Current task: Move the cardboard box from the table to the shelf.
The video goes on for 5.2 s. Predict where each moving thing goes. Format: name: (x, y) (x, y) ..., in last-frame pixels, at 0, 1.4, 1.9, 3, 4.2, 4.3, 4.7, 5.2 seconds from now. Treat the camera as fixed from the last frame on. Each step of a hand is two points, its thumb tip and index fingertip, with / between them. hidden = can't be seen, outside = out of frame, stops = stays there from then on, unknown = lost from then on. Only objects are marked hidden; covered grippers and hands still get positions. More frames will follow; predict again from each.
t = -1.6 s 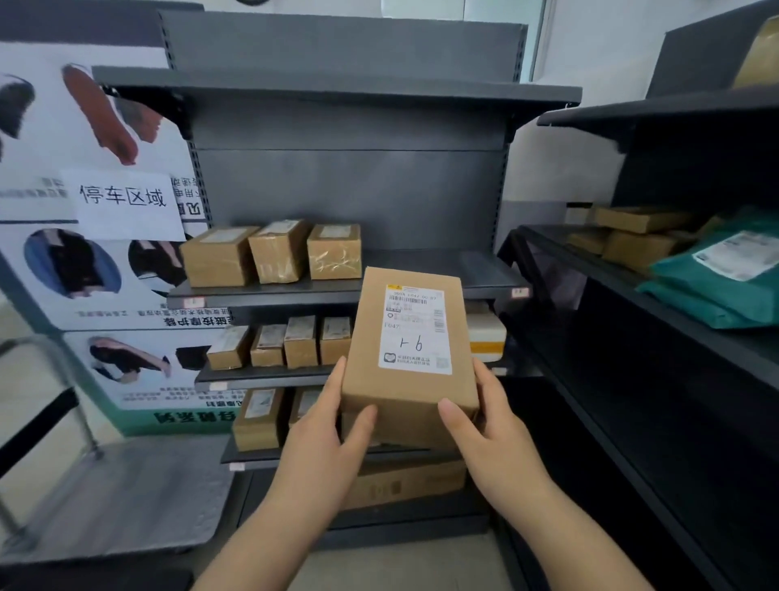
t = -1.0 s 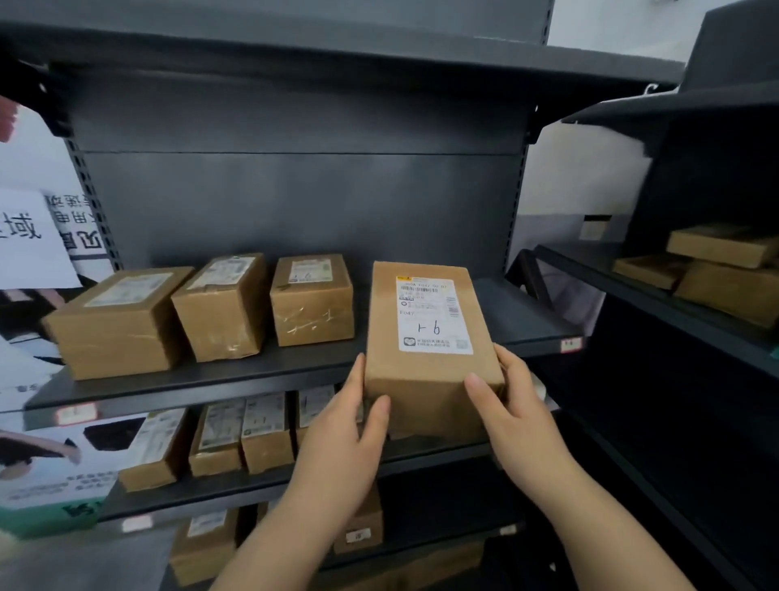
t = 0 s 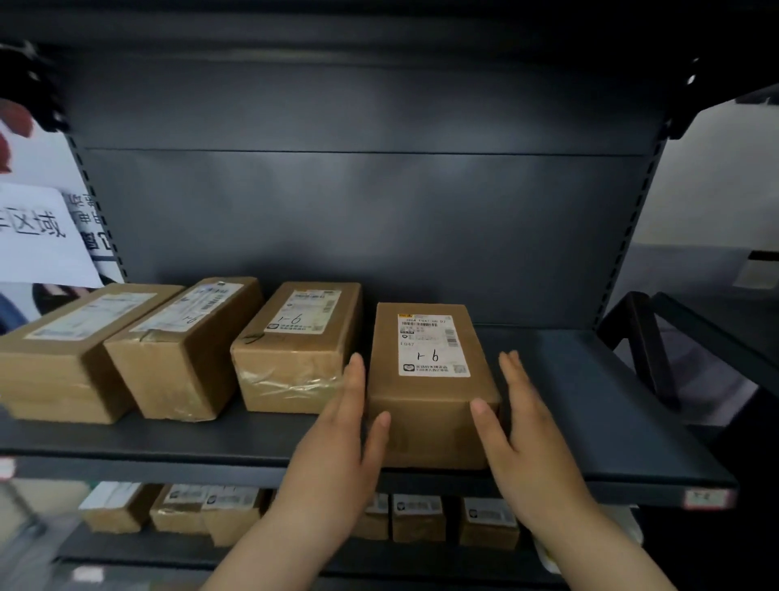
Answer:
oblong brown cardboard box with white label: (428, 380) (423, 335) (419, 348) stops
left hand: (389, 405)/(352, 334) (418, 403)/(408, 351) outside/(457, 518) unknown
right hand: (469, 395)/(502, 339) (429, 394)/(453, 353) outside unknown

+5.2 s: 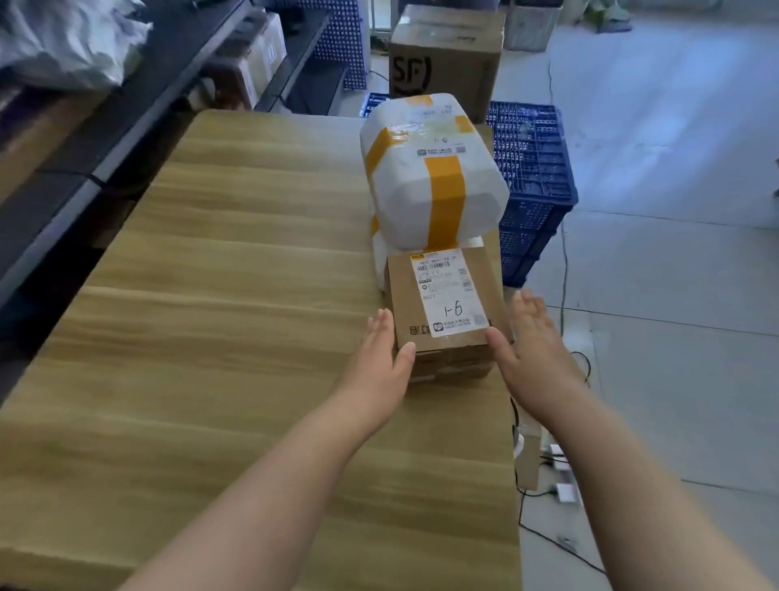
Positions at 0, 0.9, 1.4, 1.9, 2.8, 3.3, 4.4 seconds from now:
square cardboard box with black print: (444, 311) (68, 413) hidden hidden hidden hidden hidden
left hand: (409, 340)/(385, 303) outside unknown
right hand: (487, 324)/(517, 282) (123, 462)/(142, 386) unknown

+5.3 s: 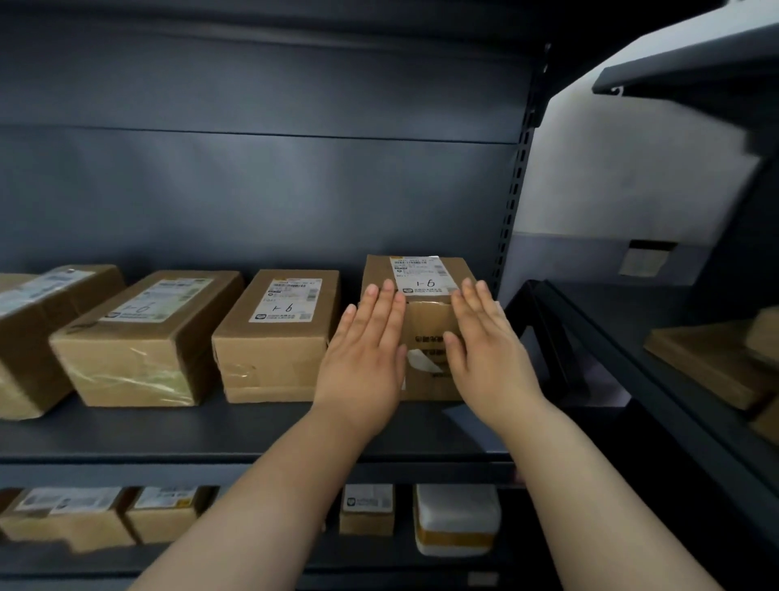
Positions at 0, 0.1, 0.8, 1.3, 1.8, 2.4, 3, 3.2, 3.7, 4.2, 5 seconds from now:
left hand: (404, 336)/(395, 282) (406, 341)/(392, 285) outside unknown
right hand: (446, 327)/(457, 281) (453, 332)/(475, 283) outside unknown

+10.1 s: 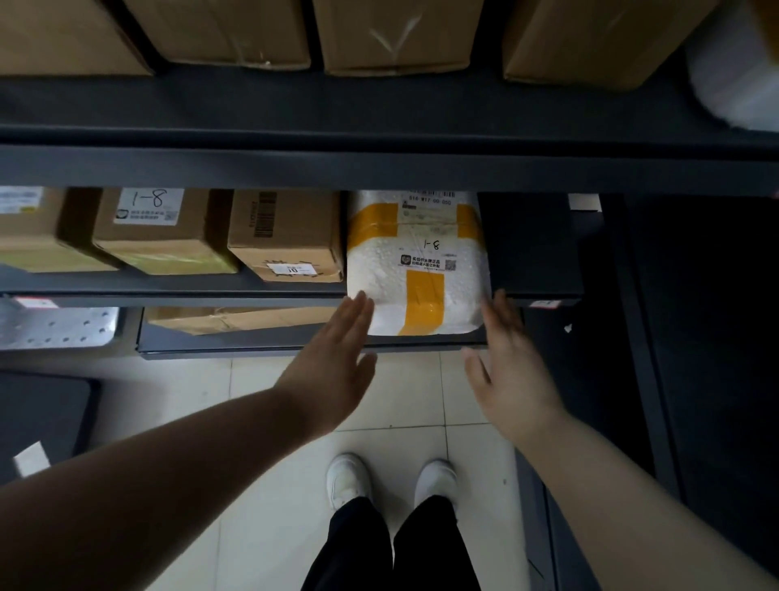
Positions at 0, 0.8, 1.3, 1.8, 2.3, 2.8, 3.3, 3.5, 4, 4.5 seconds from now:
white foam box with orange tape: (416, 258) (419, 232) (433, 235) stops
left hand: (377, 349)/(371, 291) (404, 281)/(407, 230) (415, 303)/(423, 238) (476, 409)/(564, 160) unknown
right hand: (463, 344)/(481, 289) (434, 280)/(447, 228) (433, 300)/(442, 240) (732, 444)/outside unknown

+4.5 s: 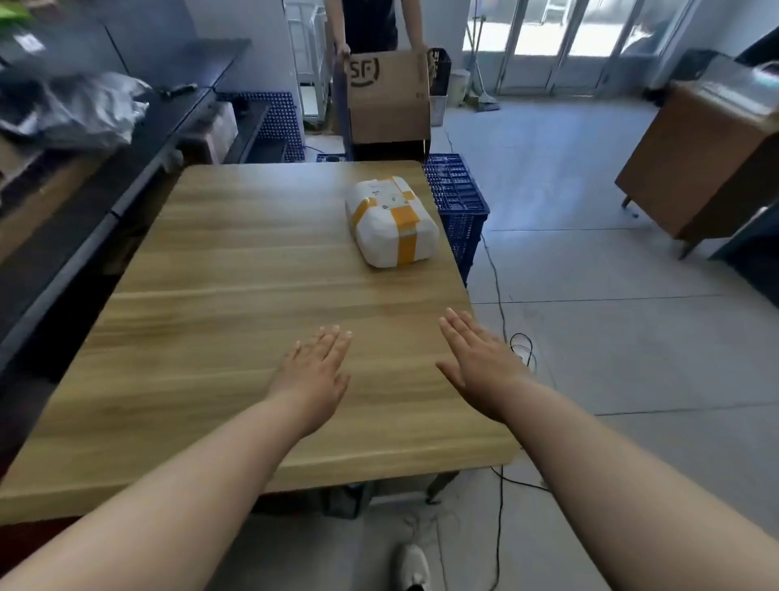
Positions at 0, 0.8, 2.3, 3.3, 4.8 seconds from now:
white foam box with orange tape and checkered patch: (391, 222) (391, 222) (82, 231) hidden hidden
left hand: (347, 362)/(345, 322) (361, 254)/(352, 232) outside unknown
right hand: (436, 354)/(443, 309) (423, 232)/(436, 216) (175, 259)/(217, 250) unknown

